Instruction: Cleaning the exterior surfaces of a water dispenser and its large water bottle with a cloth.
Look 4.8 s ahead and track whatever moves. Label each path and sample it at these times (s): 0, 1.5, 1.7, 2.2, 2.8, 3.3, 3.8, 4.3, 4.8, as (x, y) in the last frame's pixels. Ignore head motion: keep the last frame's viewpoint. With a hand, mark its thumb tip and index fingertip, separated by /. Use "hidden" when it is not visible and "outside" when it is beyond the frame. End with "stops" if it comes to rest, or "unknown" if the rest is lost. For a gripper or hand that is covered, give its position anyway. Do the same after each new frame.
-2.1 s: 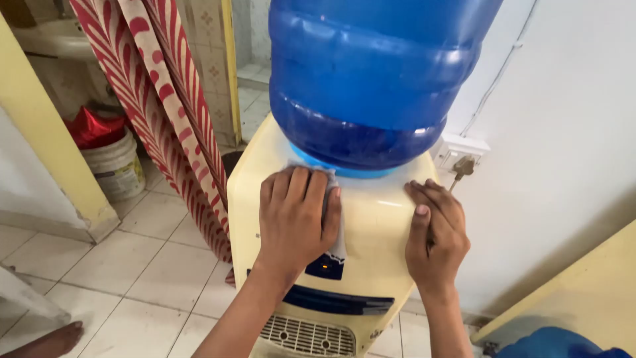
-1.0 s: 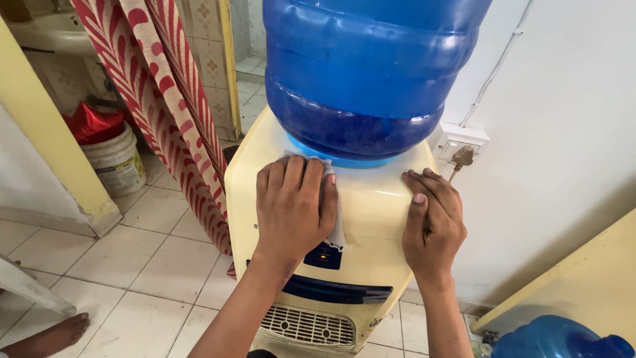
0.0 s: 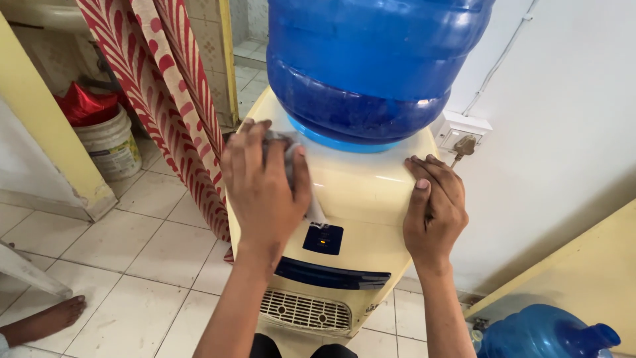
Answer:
light grey cloth with patterned edge: (294, 171) (344, 185) (304, 179) (289, 175) (290, 176) (350, 192) (362, 174) (343, 188) (341, 172)
left hand: (305, 153)/(292, 142) (363, 186)/(352, 158) (313, 165)/(305, 146) (299, 160)/(288, 143) (298, 161)/(285, 145) (354, 144)/(361, 156) (290, 148)/(289, 140) (292, 157)/(290, 145) (288, 156)/(286, 140)
right hand: (425, 176)/(409, 162) (423, 178)/(407, 166) (424, 176)/(408, 162) (419, 177)/(403, 163) (415, 178)/(401, 164) (364, 191)/(369, 143) (362, 180)/(374, 155) (342, 177)/(352, 166) (341, 184)/(350, 152)

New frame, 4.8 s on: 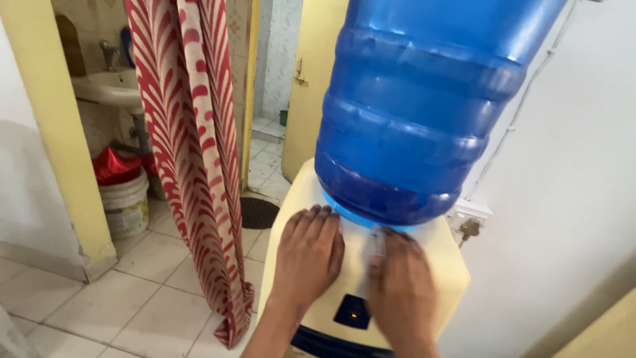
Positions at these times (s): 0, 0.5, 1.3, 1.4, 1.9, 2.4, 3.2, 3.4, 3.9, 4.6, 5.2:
light grey cloth with patterned edge: (380, 249) (391, 258) (400, 256) (358, 252) (391, 255) (412, 256) (371, 268) (325, 245) (365, 260) (383, 255) (362, 244)
left hand: (336, 232)/(334, 218) (335, 232)/(333, 217) (334, 230)/(332, 216) (334, 230)/(332, 214) (333, 231)/(330, 216) (333, 230)/(330, 214) (342, 275)/(358, 243) (314, 249)/(300, 220) (371, 254)/(357, 231) (387, 248)/(389, 224) (364, 248)/(373, 224)
right hand: (380, 259)/(388, 232) (401, 261)/(403, 245) (403, 264)/(410, 237) (355, 262)/(364, 234) (400, 258)/(406, 234) (422, 257)/(425, 241) (367, 265)/(381, 232) (416, 256)/(417, 244) (426, 264)/(421, 249) (414, 244)/(415, 226) (416, 252)/(414, 231)

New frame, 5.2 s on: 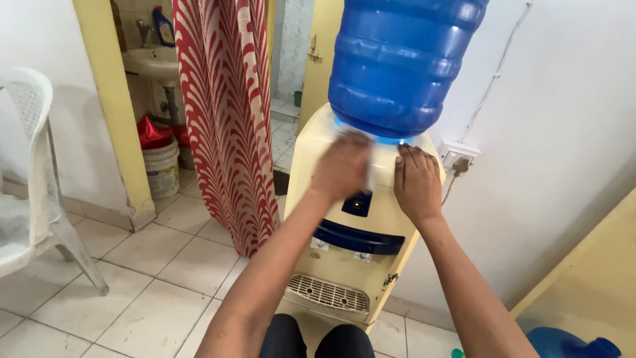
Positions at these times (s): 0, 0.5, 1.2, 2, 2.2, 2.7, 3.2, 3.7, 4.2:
light grey cloth with patterned edge: (360, 159) (366, 169) (345, 152) (315, 140) (358, 144) (345, 159) (358, 163) (368, 159) (351, 156)
left hand: (361, 162)/(369, 144) (371, 168)/(374, 152) (359, 159)/(359, 145) (336, 146)/(332, 131) (373, 165)/(375, 150) (344, 149)/(345, 136) (363, 158)/(363, 143) (371, 159)/(371, 140) (348, 145)/(345, 129)

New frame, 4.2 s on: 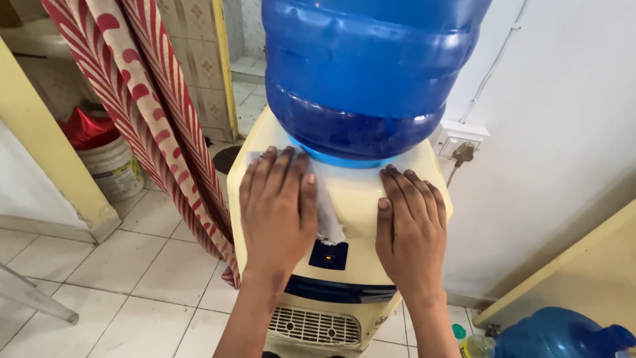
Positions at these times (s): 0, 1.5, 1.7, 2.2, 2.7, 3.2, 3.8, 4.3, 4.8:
light grey cloth with patterned edge: (313, 194) (366, 204) (392, 221) (401, 207) (423, 199) (411, 201) (402, 202) (388, 203) (359, 205)
left hand: (307, 179)/(302, 154) (360, 218)/(353, 146) (322, 184)/(312, 145) (309, 188)/(300, 160) (309, 188)/(300, 158) (308, 191)/(301, 162) (305, 191)/(300, 162) stops
right hand: (387, 198)/(386, 173) (373, 212)/(379, 171) (399, 214)/(398, 187) (405, 196)/(405, 171) (435, 190)/(434, 175) (422, 191)/(420, 171) (412, 193)/(422, 174) (398, 194)/(408, 173) (366, 199)/(374, 174)

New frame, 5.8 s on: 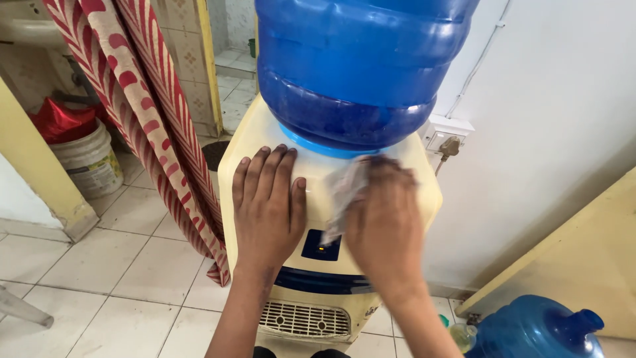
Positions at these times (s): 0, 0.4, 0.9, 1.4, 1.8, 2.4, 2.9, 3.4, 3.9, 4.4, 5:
light grey cloth with patterned edge: (352, 194) (379, 190) (391, 187) (321, 178) (387, 181) (393, 180) (396, 182) (354, 180) (322, 183) (344, 183) (356, 189)
left hand: (297, 180)/(290, 151) (298, 180)/(291, 151) (300, 180)/(291, 150) (329, 207)/(320, 170) (397, 214)/(392, 184) (397, 205)/(390, 182) (398, 202)/(390, 190) (401, 210)/(401, 177) (367, 197)/(347, 169) (368, 205)/(365, 178) (377, 203)/(371, 179)
right hand: (362, 200)/(375, 163) (386, 185)/(398, 160) (408, 178)/(404, 160) (394, 189)/(381, 153) (415, 173)/(402, 165) (427, 178)/(413, 171) (427, 176)/(411, 172) (421, 178)/(402, 170) (425, 177)/(403, 168) stops

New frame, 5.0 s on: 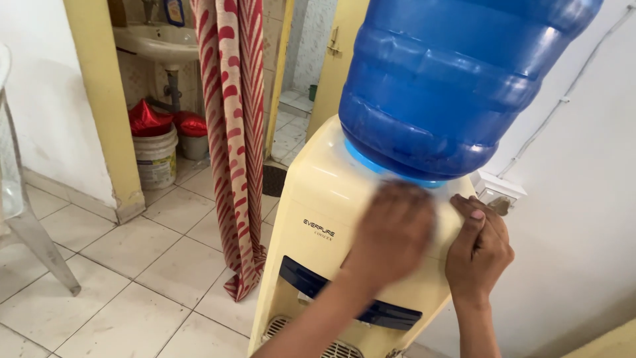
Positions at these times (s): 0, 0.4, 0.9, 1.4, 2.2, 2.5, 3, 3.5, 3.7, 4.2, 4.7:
light grey cloth with patterned edge: (409, 207) (329, 192) (364, 208) (433, 216) (398, 65) (451, 75) (484, 78) (445, 85) (487, 95) (464, 108) (496, 115)
left hand: (428, 224)/(426, 200) (345, 182)/(337, 160) (374, 190)/(371, 175) (436, 254)/(448, 229) (426, 59)/(422, 21) (471, 104)/(504, 32) (348, 76)/(326, 42) (362, 79)/(339, 40) (389, 101)/(373, 45) (401, 107)/(405, 54) (399, 102)/(408, 52)
right hand: (481, 208)/(458, 199) (479, 209)/(455, 200) (481, 210)/(457, 198) (476, 213)/(455, 200) (457, 136)/(499, 92) (464, 150)/(511, 108) (491, 88)/(488, 82) (421, 112)/(459, 62) (479, 103)/(517, 62) (464, 117)/(512, 80) (489, 128)/(536, 93)

